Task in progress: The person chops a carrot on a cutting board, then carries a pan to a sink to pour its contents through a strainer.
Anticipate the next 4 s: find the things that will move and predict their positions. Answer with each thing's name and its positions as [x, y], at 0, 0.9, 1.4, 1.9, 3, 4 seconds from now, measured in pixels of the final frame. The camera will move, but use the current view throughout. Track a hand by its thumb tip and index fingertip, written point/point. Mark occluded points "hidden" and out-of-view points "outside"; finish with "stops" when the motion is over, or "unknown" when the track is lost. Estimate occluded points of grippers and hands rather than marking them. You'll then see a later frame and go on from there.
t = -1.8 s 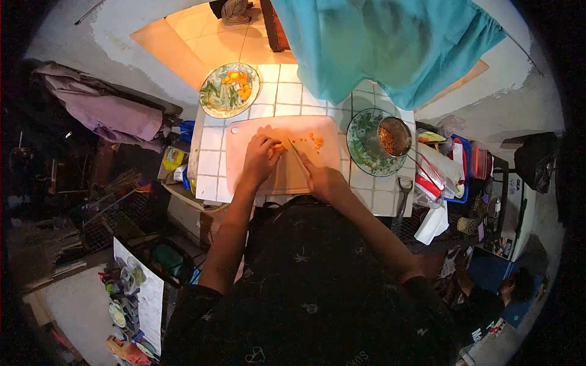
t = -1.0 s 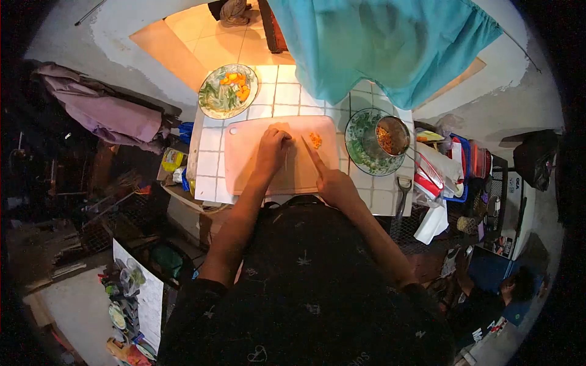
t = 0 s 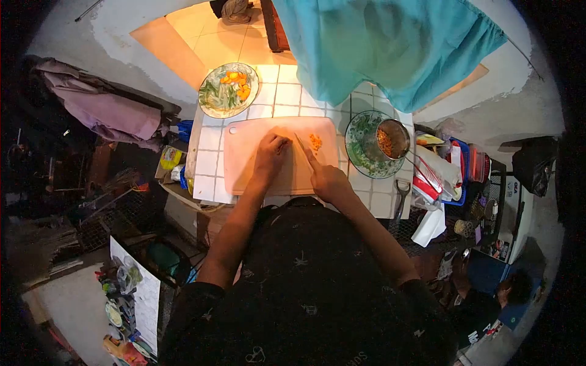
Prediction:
carrot piece: [287, 142] [285, 143] [283, 142] [275, 153] [289, 139] [287, 140]
left hand: [287, 145]/[287, 141] [285, 145]/[284, 141] [286, 145]/[287, 139] [272, 159]/[271, 154] [288, 143]/[289, 139] [285, 143]/[288, 139]
right hand: [314, 175]/[310, 147] [312, 176]/[307, 148] [308, 177]/[301, 151] [306, 177]/[300, 151] [306, 182]/[305, 154] [297, 177]/[300, 150]

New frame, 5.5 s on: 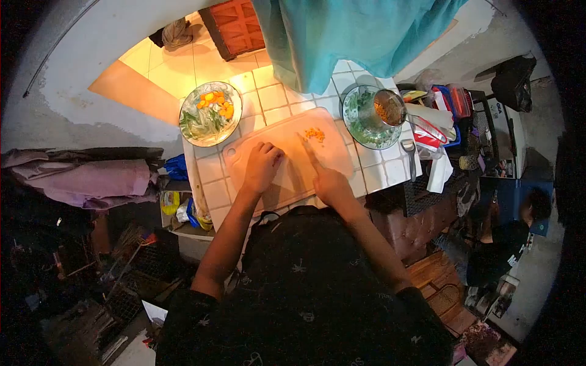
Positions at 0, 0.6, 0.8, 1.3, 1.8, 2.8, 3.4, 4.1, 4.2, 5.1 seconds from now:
kitchen knife with orange handle: [308, 149] [310, 152] [309, 151] [304, 156] [302, 157] [300, 160] [299, 160] [293, 159] [291, 158] [307, 149]
carrot piece: [282, 155] [289, 145] [290, 143] [291, 143] [288, 145] [287, 147] [286, 147] [256, 154] [257, 155] [284, 141]
left hand: [282, 158]/[282, 153] [287, 147]/[288, 143] [290, 147]/[291, 142] [290, 148]/[291, 143] [289, 148]/[288, 145] [288, 148]/[287, 144] [286, 150]/[285, 145] [258, 156]/[258, 148] [256, 160]/[256, 151] [284, 143]/[284, 140]
right hand: [317, 178]/[312, 150] [319, 181]/[316, 153] [317, 179]/[315, 153] [313, 181]/[309, 155] [311, 185]/[309, 157] [311, 186]/[306, 158] [310, 186]/[306, 158] [308, 185]/[301, 157] [306, 184]/[298, 156] [317, 177]/[314, 149]

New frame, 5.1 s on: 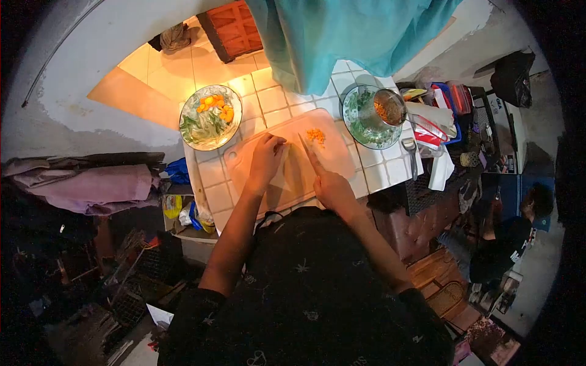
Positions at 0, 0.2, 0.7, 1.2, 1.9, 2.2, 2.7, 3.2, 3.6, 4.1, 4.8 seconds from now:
kitchen knife with orange handle: [308, 151] [305, 153] [299, 154] [298, 157] [312, 152] [328, 153] [322, 151] [297, 164] [296, 163] [302, 165] [308, 170]
left hand: [284, 146]/[284, 143] [288, 146]/[287, 143] [287, 146]/[287, 142] [286, 149]/[285, 144] [298, 142]/[298, 139] [296, 139]/[297, 134] [257, 153]/[251, 146] [263, 177]/[260, 174] unknown
right hand: [318, 178]/[315, 150] [315, 182]/[312, 154] [309, 180]/[305, 153] [309, 185]/[306, 156] [321, 180]/[318, 153] [335, 182]/[335, 154] [332, 176]/[327, 152] [314, 179]/[317, 174] [314, 177]/[316, 170] [317, 177]/[319, 170] [322, 177]/[321, 172]

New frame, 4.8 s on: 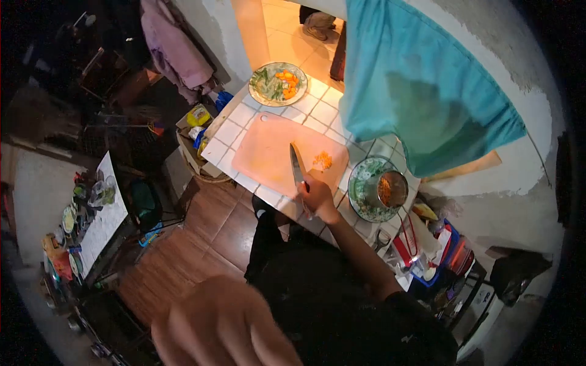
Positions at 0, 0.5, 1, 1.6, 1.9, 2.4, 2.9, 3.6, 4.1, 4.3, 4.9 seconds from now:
kitchen knife with orange handle: [296, 167] [296, 168] [295, 170] [288, 169] [267, 178] hidden hidden hidden hidden hidden hidden
left hand: outside [273, 176]/[260, 163] [247, 240]/[247, 232] [253, 254]/[245, 250] [211, 243]/[211, 239] [137, 285]/[140, 279] [114, 309]/[115, 307] [89, 310]/[86, 311] [88, 337]/[90, 338] [89, 338]/[90, 338] [97, 346]/[97, 344]
right hand: [300, 186]/[304, 184] [300, 186]/[305, 184] [298, 185]/[304, 184] [306, 182]/[310, 169] [226, 208]/[227, 200] unknown

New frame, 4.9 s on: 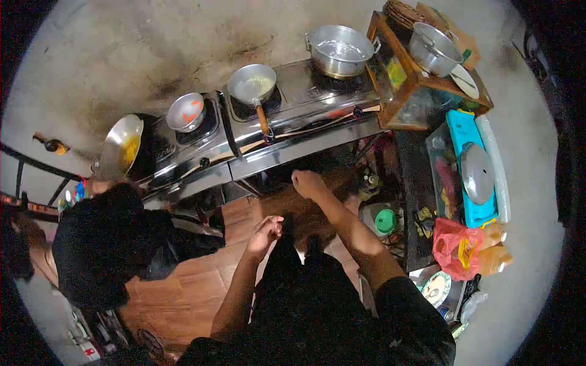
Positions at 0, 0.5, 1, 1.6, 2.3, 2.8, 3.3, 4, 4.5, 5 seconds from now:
saucepan with wooden handle: [252, 84] [252, 84] [252, 84] [253, 85] [259, 87] [329, 167] [391, 335] outside outside outside
left hand: [274, 218]/[281, 220] [257, 184]/[261, 185] [260, 181]/[262, 182] [251, 178]/[254, 184] [247, 185]/[252, 187] [292, 224]/[290, 231] [327, 325]/[326, 330] outside outside outside
right hand: [293, 180]/[297, 178] [265, 145]/[272, 136] [270, 148]/[278, 148] [256, 120]/[259, 128] [269, 128]/[274, 133] [325, 235]/[327, 242] [345, 365]/[342, 362] outside outside outside

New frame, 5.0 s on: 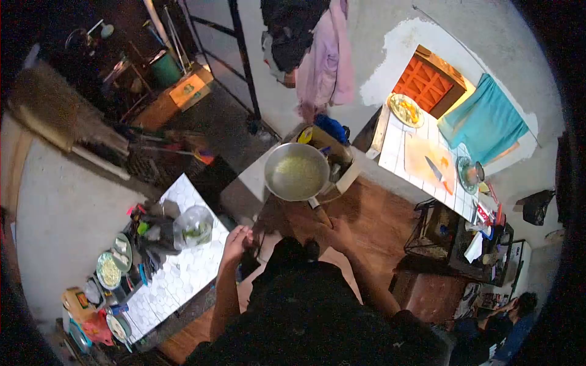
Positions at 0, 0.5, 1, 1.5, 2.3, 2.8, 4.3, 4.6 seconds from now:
saucepan with wooden handle: [297, 172] [321, 115] [402, 139] [423, 157] [384, 147] [272, 106] [169, 40] [158, 37]
left hand: [245, 226]/[250, 232] [281, 171]/[278, 181] [358, 177]/[351, 184] [396, 205]/[386, 214] [366, 206]/[363, 213] [206, 197]/[218, 203] [139, 78]/[142, 78] [129, 58]/[132, 57]
right hand: [321, 225]/[323, 224] [340, 161]/[340, 167] [413, 183]/[411, 187] [442, 200]/[442, 207] [414, 191]/[415, 198] [310, 141]/[312, 141] [181, 46]/[182, 44] [167, 41]/[170, 42]

